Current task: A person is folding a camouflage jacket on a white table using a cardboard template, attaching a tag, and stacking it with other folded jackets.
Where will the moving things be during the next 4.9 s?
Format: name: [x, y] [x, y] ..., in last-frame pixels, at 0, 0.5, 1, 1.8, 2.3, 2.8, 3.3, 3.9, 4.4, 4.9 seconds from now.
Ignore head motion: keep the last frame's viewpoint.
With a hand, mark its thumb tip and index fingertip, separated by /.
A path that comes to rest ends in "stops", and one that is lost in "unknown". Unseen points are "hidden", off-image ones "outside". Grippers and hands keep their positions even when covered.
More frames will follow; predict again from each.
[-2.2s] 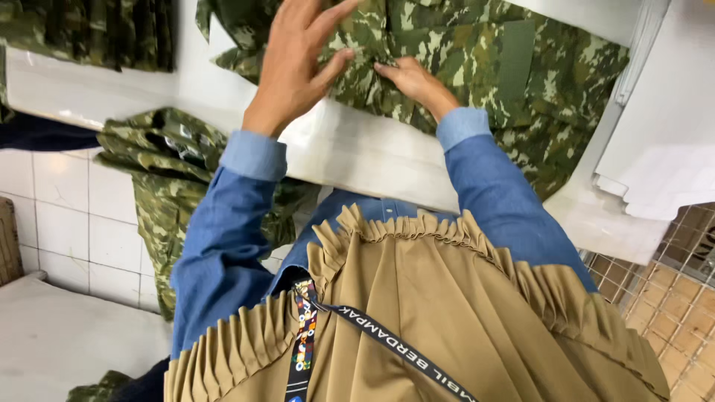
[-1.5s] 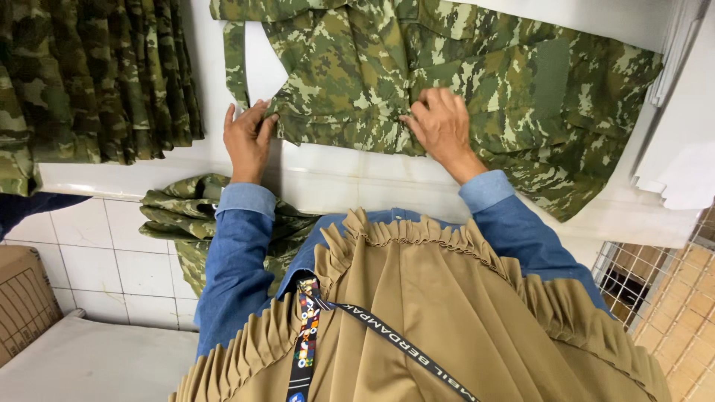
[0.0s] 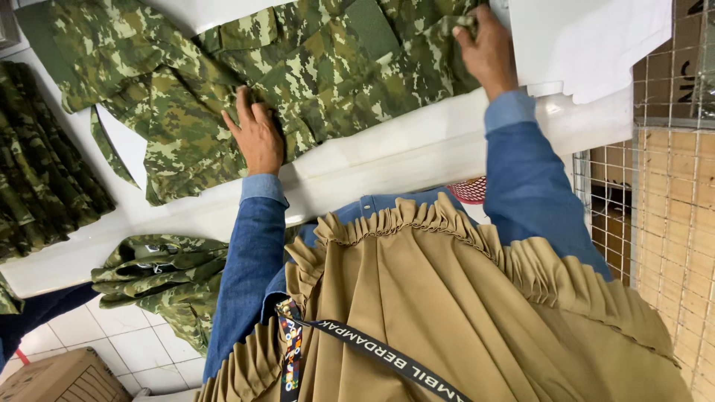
camouflage jacket: [285, 95] [278, 103] [272, 99] [239, 100] [243, 107] [241, 106] [216, 114] [209, 118] [222, 107] [217, 106]
left hand: [261, 124]/[268, 117] [260, 136]/[260, 132] [250, 117]/[214, 104] [238, 127]/[198, 110] [184, 186]/[172, 187] [160, 174]/[168, 187] [154, 173]/[160, 192] [164, 176]/[156, 185] [145, 207]/[148, 204] [131, 130]/[130, 136]
right hand: [450, 25]/[462, 19] [453, 54]/[464, 69] [340, 115]/[336, 104] [149, 79]/[67, 79] [374, 8]/outside [430, 27]/outside [172, 118]/[178, 121] [122, 154]/[134, 139] [164, 168]/[165, 150] [131, 155]/[144, 149]

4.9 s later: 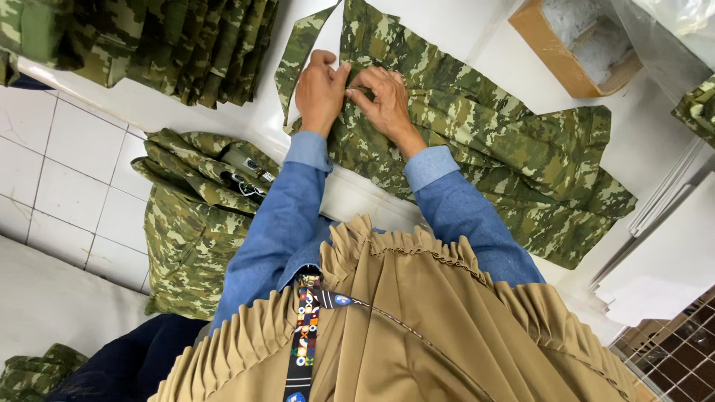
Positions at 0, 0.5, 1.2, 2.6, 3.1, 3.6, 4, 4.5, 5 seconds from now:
camouflage jacket: [447, 128] [459, 140] [455, 135] [437, 121] [436, 120] [436, 120] [466, 146] [475, 155] [482, 157]
small clear plastic clip: hidden hidden hidden [333, 96] [333, 95] [333, 97] [357, 101] stops
left hand: [350, 63]/[337, 62] [339, 90]/[332, 93] [340, 101]/[336, 101] [338, 102]/[328, 95] [336, 104]/[328, 96] [334, 106]/[326, 99] [399, 151]/[404, 141] [421, 170]/[453, 161] [431, 152]/[440, 151]
right hand: [344, 92]/[352, 94] [345, 83]/[355, 86] [611, 45]/[606, 51] [340, 98]/[345, 97] [341, 91]/[344, 92] [355, 93]/[339, 96] [498, 184]/[498, 172] [451, 172]/[444, 177] [446, 166]/[451, 179]

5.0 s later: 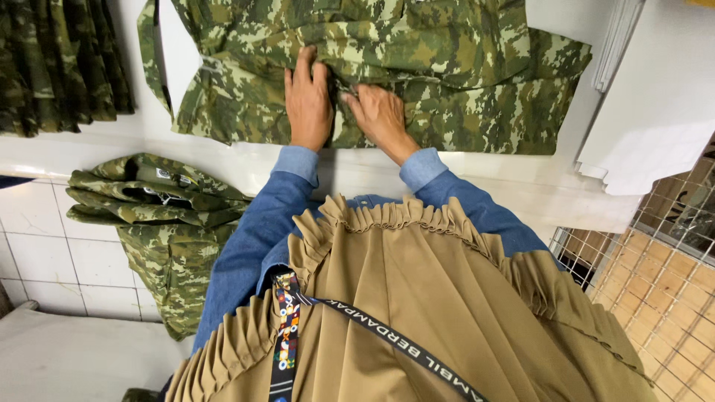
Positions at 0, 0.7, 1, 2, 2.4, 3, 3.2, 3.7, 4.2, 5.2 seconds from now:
camouflage jacket: [374, 69] [374, 64] [380, 67] [387, 67] [379, 73] [381, 76] [377, 80] [327, 76] [267, 69] [363, 83]
left hand: [321, 87]/[325, 82] [325, 85]/[322, 90] [327, 101]/[329, 96] [309, 95]/[247, 75] [438, 169]/[437, 125] [393, 104]/[374, 60] [387, 109]/[380, 70] [348, 119]/[375, 96] [346, 182]/[338, 179] [327, 170]/[323, 175]
right hand: [342, 96]/[358, 107] [489, 1]/outside [577, 119]/[577, 114] [512, 93]/[513, 107] [421, 95]/[421, 86] [537, 78]/[596, 64] [531, 98]/[578, 96] [358, 40]/[349, 23] [209, 34]/outside [442, 138]/[453, 132]

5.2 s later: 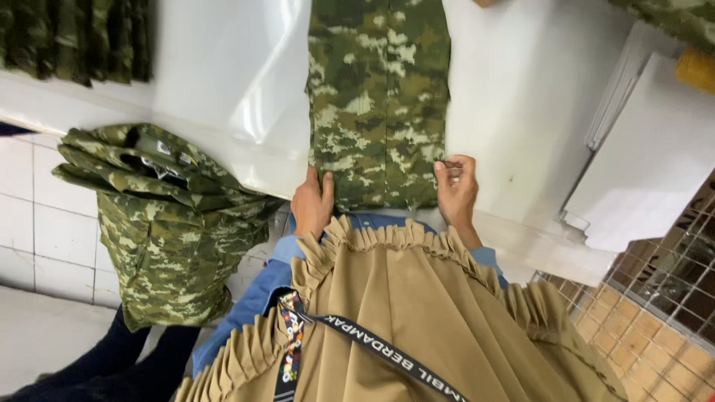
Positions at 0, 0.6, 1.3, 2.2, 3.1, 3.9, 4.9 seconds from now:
camouflage jacket: [378, 106] [387, 97] [390, 109] [389, 107] [388, 120] [387, 118] [380, 122]
white cardboard template: hidden hidden hidden [409, 22] [430, 40] [434, 41] [381, 42]
left hand: [329, 180]/[324, 185] [352, 67]/[343, 73] [368, 89]/[372, 66] [398, 41]/[365, 68] [342, 45]/[335, 58] [343, 65]/[345, 54] [337, 56]/[333, 65]
right hand: [442, 169]/[452, 166] [364, 73]/[370, 26] [370, 66]/[361, 31] [403, 59]/[427, 86] [347, 75]/[355, 39] [351, 64]/[357, 40] unknown

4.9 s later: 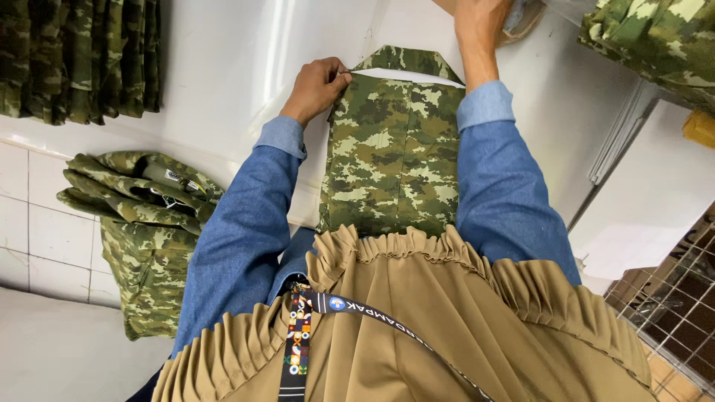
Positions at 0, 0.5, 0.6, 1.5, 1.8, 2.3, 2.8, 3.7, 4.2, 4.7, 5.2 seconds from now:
white cardboard template: [402, 76] [441, 83] [442, 82] [426, 81] [433, 82] [392, 74] [377, 72] [362, 74] stops
left hand: [353, 81]/[348, 89] [356, 78]/[352, 81] [356, 78]/[352, 81] [355, 73]/[350, 79] [351, 77]/[349, 81] [447, 103]/[454, 89] [444, 104]/[444, 82] [453, 86]/[441, 88] [454, 77]/[446, 83] [452, 81]/[440, 85] [451, 79]/[437, 84]

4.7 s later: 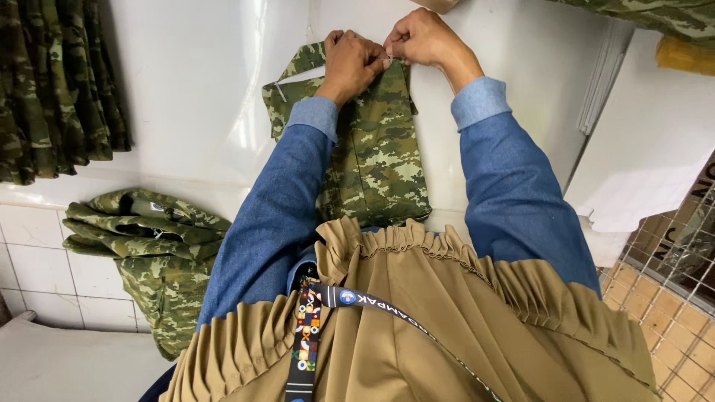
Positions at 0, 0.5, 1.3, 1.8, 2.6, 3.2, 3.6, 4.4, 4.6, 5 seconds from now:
camouflage jacket: [360, 136] [360, 139] [345, 140] [289, 115] [298, 104] [310, 119] [321, 167] outside outside outside
green hang tag: hidden hidden hidden [227, 24] [277, 61] [302, 62] [310, 106] hidden hidden hidden
left hand: [398, 63]/[387, 70] [397, 62]/[385, 69] [314, 200]/[310, 190] [247, 188]/[258, 189] [283, 115]/[297, 95] [274, 166]/[258, 164] [274, 202]/[261, 185] outside outside [269, 58]/[236, 16]
right hand: [386, 55]/[384, 59] [388, 55]/[386, 56] [372, 176]/[366, 152] [322, 142]/[325, 110] [329, 108]/[344, 86] [354, 166]/[388, 147] [379, 193]/[396, 149] outside outside [348, 119]/[345, 79]

